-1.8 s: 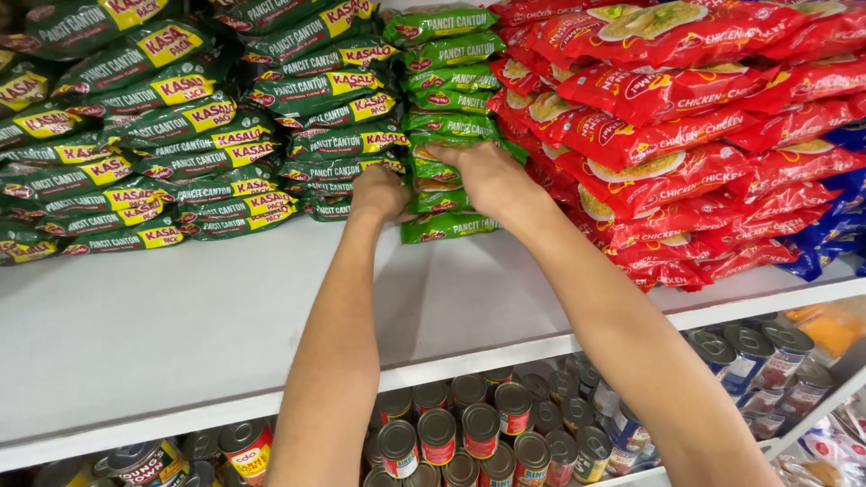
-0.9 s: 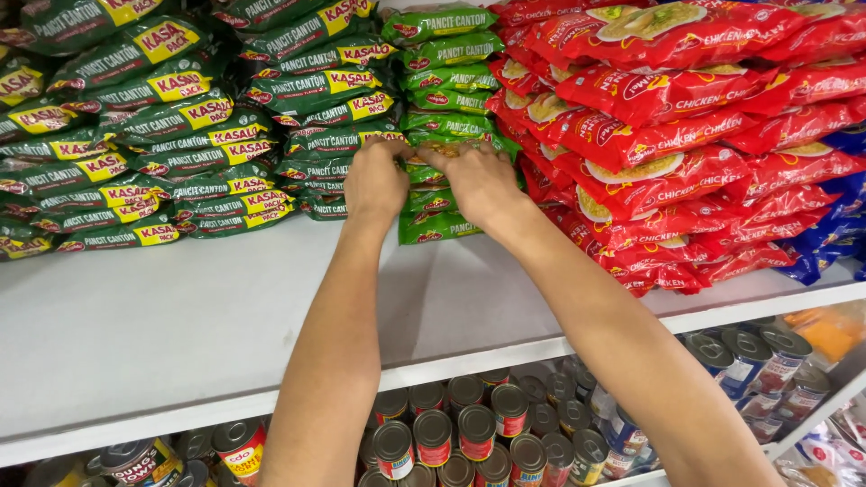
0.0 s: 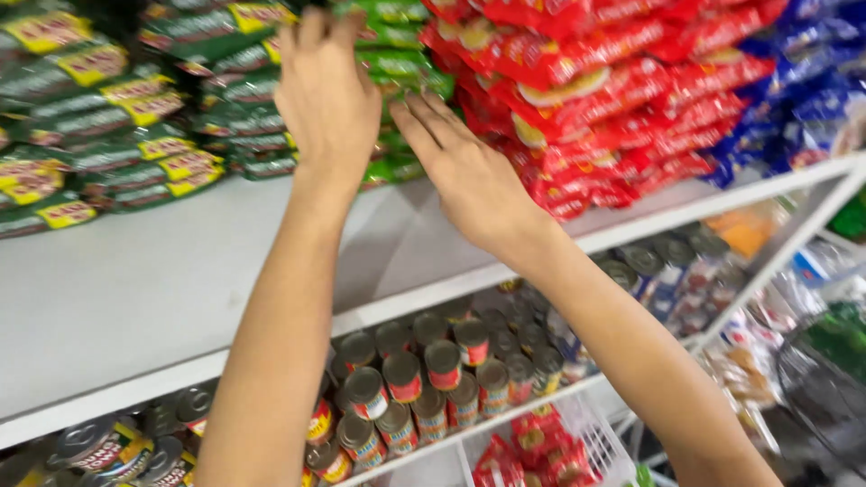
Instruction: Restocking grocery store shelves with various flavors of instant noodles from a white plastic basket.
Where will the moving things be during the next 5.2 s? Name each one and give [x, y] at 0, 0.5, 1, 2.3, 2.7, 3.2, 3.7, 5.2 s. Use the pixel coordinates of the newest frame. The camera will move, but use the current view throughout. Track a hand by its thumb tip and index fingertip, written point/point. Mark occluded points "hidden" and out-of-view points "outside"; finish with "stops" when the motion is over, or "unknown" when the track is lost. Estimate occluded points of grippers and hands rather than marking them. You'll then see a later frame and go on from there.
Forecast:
light green Pancit Canton noodle packet: hidden hidden [734, 453] outside outside outside [594, 486] [549, 484]
left hand: [360, 78]/[361, 30] [672, 365]/[707, 355] outside [694, 457]/[688, 459] [710, 464]/[701, 453] [669, 429]/[670, 444] [509, 425]/[509, 422] outside/[502, 475]
right hand: [458, 172]/[405, 103] [737, 433]/[719, 403] outside outside outside outside [658, 474]/outside outside/[584, 434]

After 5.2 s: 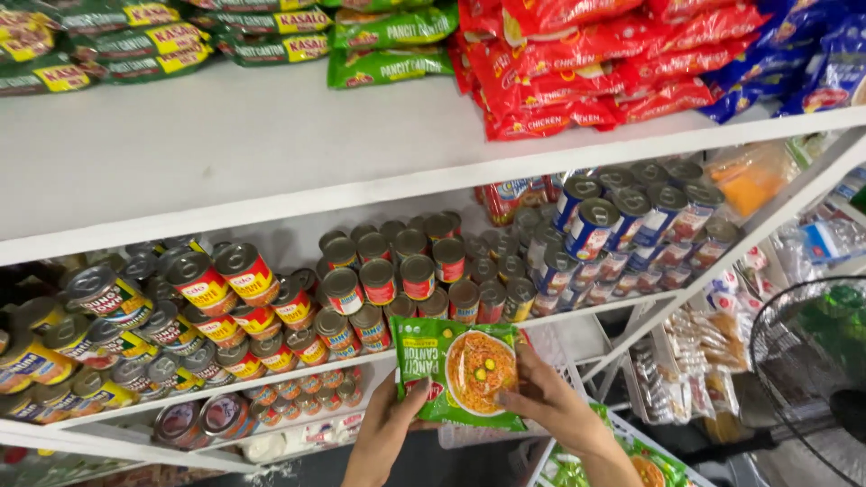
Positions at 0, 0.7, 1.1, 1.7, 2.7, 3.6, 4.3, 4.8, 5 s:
light green Pancit Canton noodle packet: [460, 371] outside outside outside outside hidden hidden hidden hidden
left hand: [424, 386]/[428, 364] outside outside outside outside [678, 372]/[678, 365] outside/[602, 465] outside/[584, 464] [595, 486]/[592, 460]
right hand: [506, 390]/[509, 342] outside outside outside outside [797, 408]/[802, 399] outside outside outside

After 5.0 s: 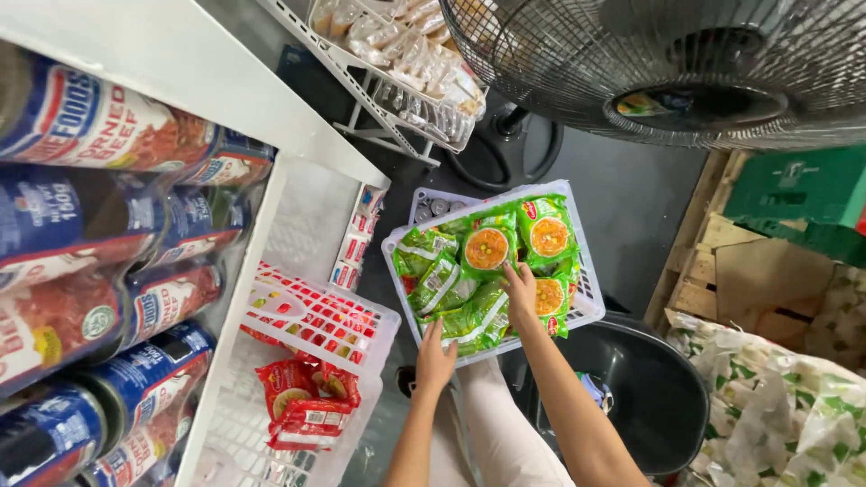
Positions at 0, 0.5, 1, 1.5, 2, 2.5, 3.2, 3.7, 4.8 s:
light green Pancit Canton noodle packet: [487, 245] [492, 336] [420, 419] [279, 482] outside hidden hidden hidden hidden
left hand: [456, 339]/[440, 315] [449, 362]/[394, 312] outside/[336, 484] outside outside unknown
right hand: [508, 264]/[508, 262] [536, 322]/[529, 304] outside/[464, 457] outside unknown

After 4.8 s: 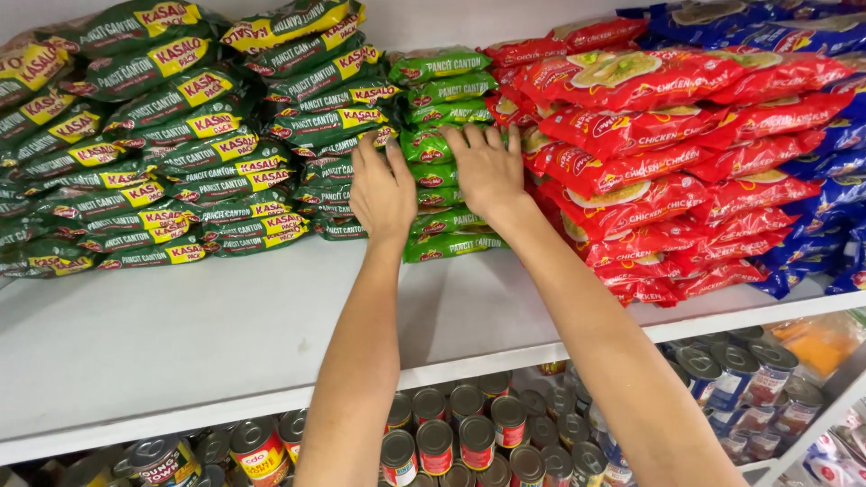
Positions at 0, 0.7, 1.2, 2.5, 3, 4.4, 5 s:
light green Pancit Canton noodle packet: [436, 146] [468, 151] hidden hidden hidden hidden hidden
left hand: [392, 144]/[375, 135] [453, 137]/[443, 108] outside outside outside outside outside
right hand: [473, 167]/[445, 124] [489, 178]/[489, 120] [827, 474]/[823, 447] outside outside outside outside

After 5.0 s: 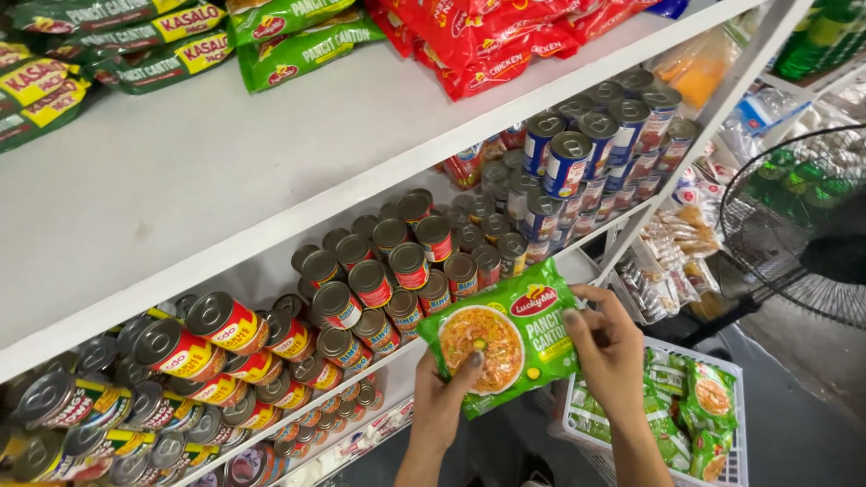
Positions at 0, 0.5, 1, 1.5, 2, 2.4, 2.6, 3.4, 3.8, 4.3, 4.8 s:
light green Pancit Canton noodle packet: [503, 338] [475, 353] [489, 337] [340, 41] outside outside outside outside outside outside outside
left hand: [476, 358]/[475, 332] [423, 366]/[421, 363] [462, 375]/[418, 329] [294, 99]/[231, 40] outside outside outside outside outside outside outside
right hand: [573, 315]/[573, 297] [516, 351]/[519, 300] [544, 381]/[557, 255] [445, 100]/[411, 39] outside outside outside outside outside outside outside

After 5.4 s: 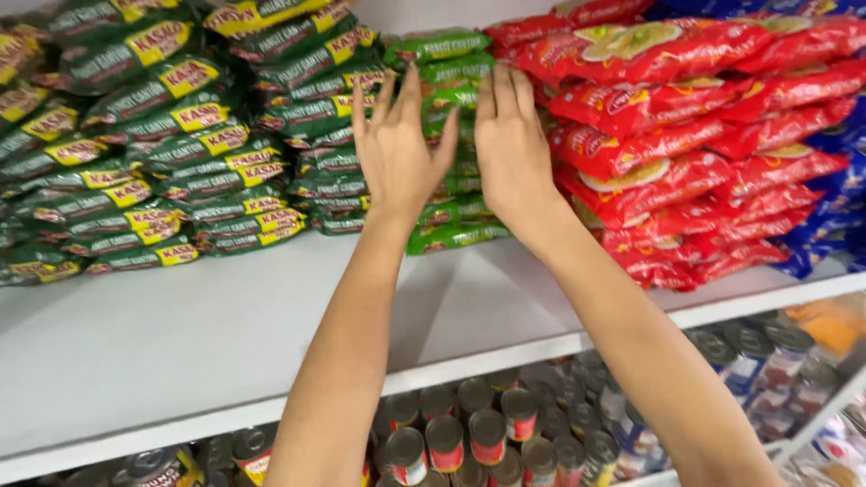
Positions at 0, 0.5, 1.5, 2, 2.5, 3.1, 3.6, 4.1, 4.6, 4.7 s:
light green Pancit Canton noodle packet: [452, 97] [562, 144] hidden hidden hidden hidden hidden hidden hidden hidden
left hand: [452, 108]/[409, 64] [773, 361]/[783, 340] outside outside outside outside outside outside outside outside
right hand: [498, 134]/[496, 76] [865, 408]/[853, 358] outside outside outside outside outside outside outside outside

